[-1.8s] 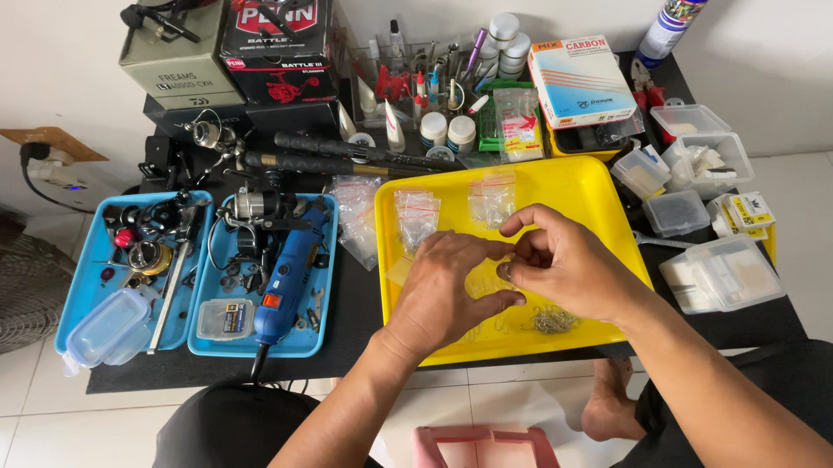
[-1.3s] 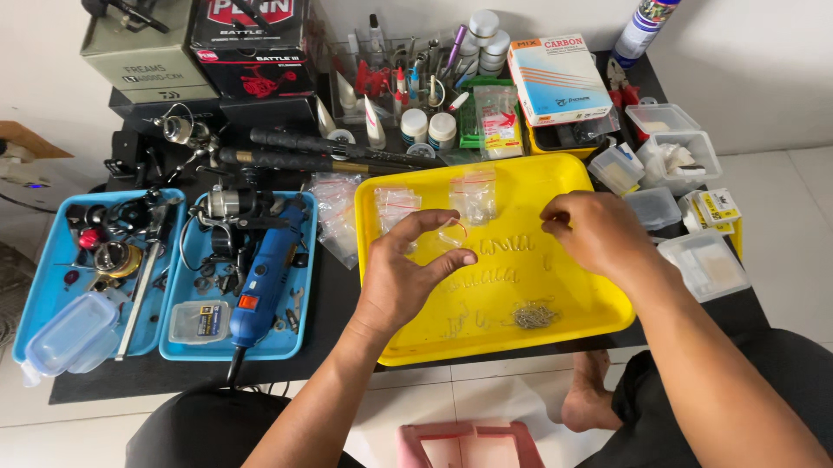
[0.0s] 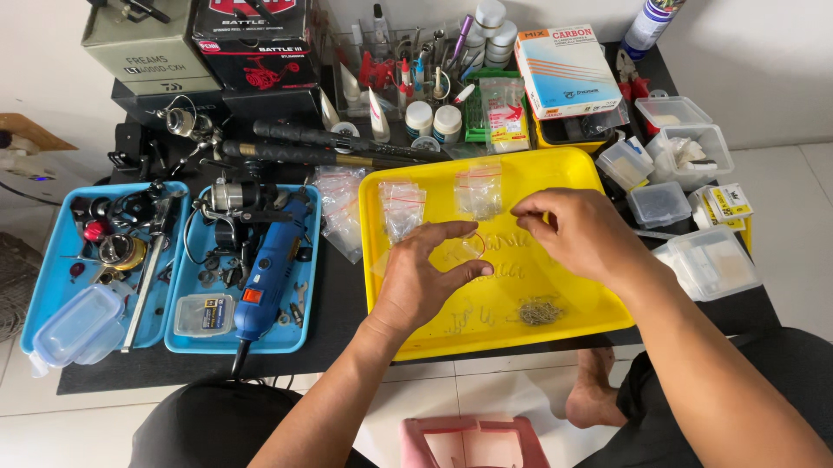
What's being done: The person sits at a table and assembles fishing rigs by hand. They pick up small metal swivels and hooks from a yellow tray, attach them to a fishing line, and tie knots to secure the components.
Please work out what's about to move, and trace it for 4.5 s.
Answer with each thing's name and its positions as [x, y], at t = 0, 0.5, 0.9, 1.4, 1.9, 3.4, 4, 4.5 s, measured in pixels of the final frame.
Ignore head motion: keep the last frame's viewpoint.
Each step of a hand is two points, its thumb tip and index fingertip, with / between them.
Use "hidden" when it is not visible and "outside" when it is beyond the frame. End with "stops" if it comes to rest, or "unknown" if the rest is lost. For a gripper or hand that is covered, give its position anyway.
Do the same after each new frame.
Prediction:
right hand: [524, 220]/[517, 215] [532, 229]/[529, 224] [498, 241]/[487, 236] [524, 236]/[516, 224] [500, 236]/[492, 229] [491, 233]/[477, 230] [506, 239]/[498, 228] [480, 232]/[474, 223]

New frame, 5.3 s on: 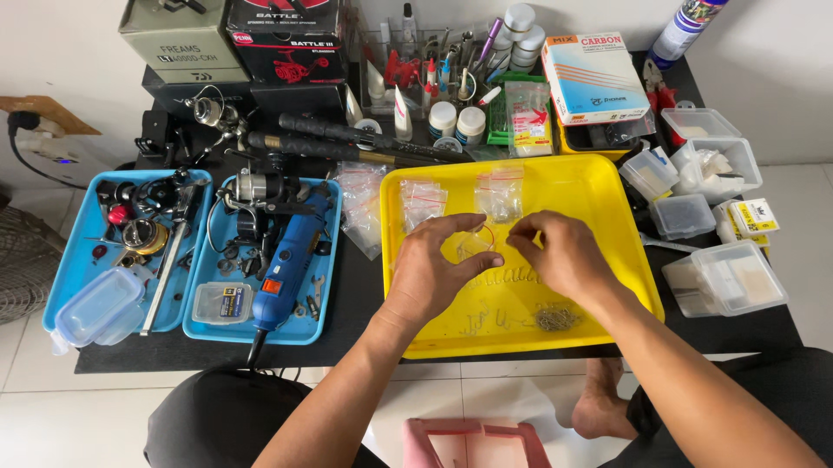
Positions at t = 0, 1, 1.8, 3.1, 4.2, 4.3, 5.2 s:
small clear zip bag with red seal: [472, 243] [469, 241] [467, 241] [453, 238] [442, 232] [440, 229] [454, 240]
left hand: [498, 256]/[482, 217] [494, 253]/[476, 214] [493, 253]/[476, 214] [484, 248]/[467, 209] [474, 243]/[455, 205] [471, 239]/[452, 202] [487, 253]/[469, 211]
right hand: [516, 236]/[512, 230] [501, 254]/[494, 239] [505, 223]/[497, 215] [491, 237]/[482, 223] [476, 229]/[469, 221] [476, 249]/[465, 240] [475, 214]/[470, 210]

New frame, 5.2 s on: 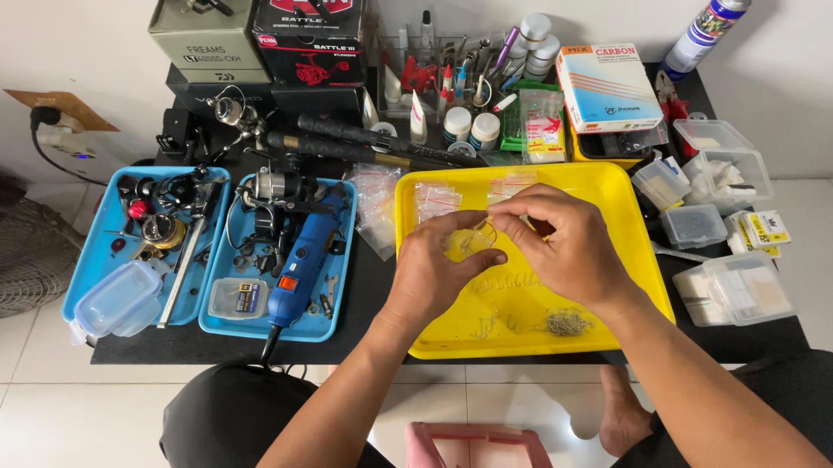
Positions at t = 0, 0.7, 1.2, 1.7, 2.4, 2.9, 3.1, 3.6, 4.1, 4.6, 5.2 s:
small clear zip bag with red seal: [471, 241] [490, 242] [485, 241] [491, 224] [477, 243] [437, 220] [433, 219] [439, 210] stops
small clear zip bag with red seal: hidden hidden hidden hidden hidden [411, 275] [411, 275] [411, 275] [435, 284] [509, 264] [504, 253]
left hand: [504, 254]/[486, 213] [502, 247]/[496, 233] [489, 229]/[491, 226] [472, 212]/[476, 191] [477, 238]/[476, 226] [422, 197]/[427, 190] [402, 220]/[411, 206] [427, 283]/[428, 257] [429, 276]/[426, 262] [488, 273]/[488, 250] [495, 256]/[484, 230]
right hand: [494, 216]/[489, 212] [514, 223]/[507, 188] [508, 231]/[500, 201] [515, 223]/[507, 217] [500, 234]/[495, 229] [463, 230]/[459, 225] [454, 226]/[448, 223] [466, 217]/[463, 201] [541, 240]/[535, 215] [503, 269]/[499, 267] [516, 260]/[508, 256]

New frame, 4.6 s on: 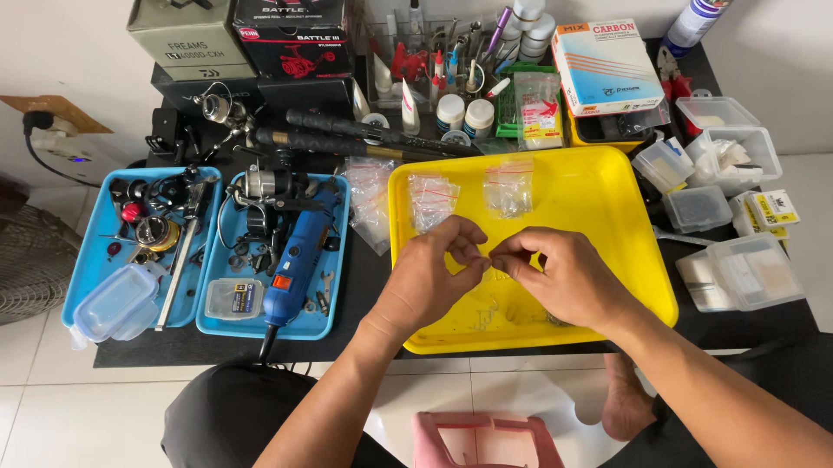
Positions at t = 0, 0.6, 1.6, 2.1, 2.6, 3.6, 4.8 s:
small clear zip bag with red seal: [489, 264] [484, 253] [498, 266] [495, 270] [494, 270] [503, 248] [461, 238]
left hand: [482, 267]/[481, 244] [488, 249]/[477, 223] [499, 264]/[493, 267] [509, 278]/[502, 231] [512, 279]/[506, 240] [507, 272]/[490, 224] [489, 256]/[470, 212]
right hand: [497, 263]/[493, 260] [510, 252]/[502, 249] [507, 262]/[502, 240] [499, 253]/[499, 224] [501, 260]/[500, 228] [552, 272]/[550, 264] [542, 243]/[537, 236]

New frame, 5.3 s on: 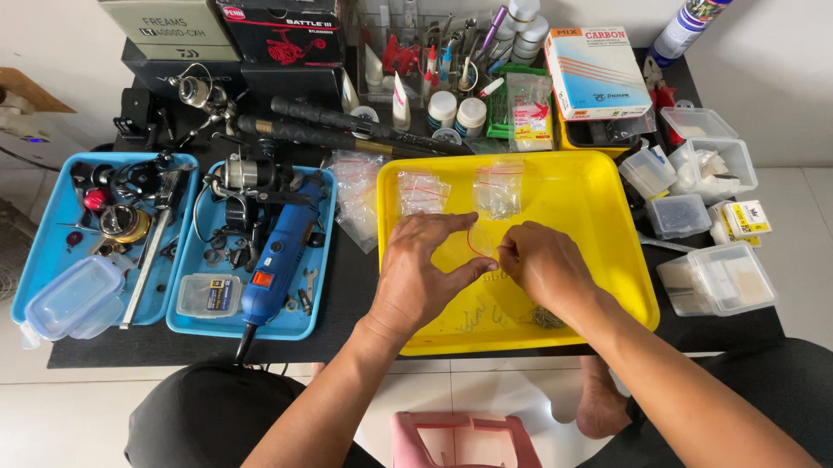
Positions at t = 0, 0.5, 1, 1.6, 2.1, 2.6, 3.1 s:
small clear zip bag with red seal: [483, 241] [501, 254] [486, 242] [487, 246] [490, 248] [492, 249] [501, 257]
left hand: [489, 262]/[473, 217] [509, 277]/[491, 228] [495, 265]/[478, 217] [496, 267]/[479, 221] [499, 272]/[481, 226] [500, 274]/[484, 227] [508, 284]/[493, 234]
right hand: [506, 251]/[507, 256] [506, 232]/[498, 241] [535, 253]/[535, 246] [533, 261]/[532, 261] [535, 261]/[531, 260] [531, 242]/[526, 235] [517, 250]/[510, 244]

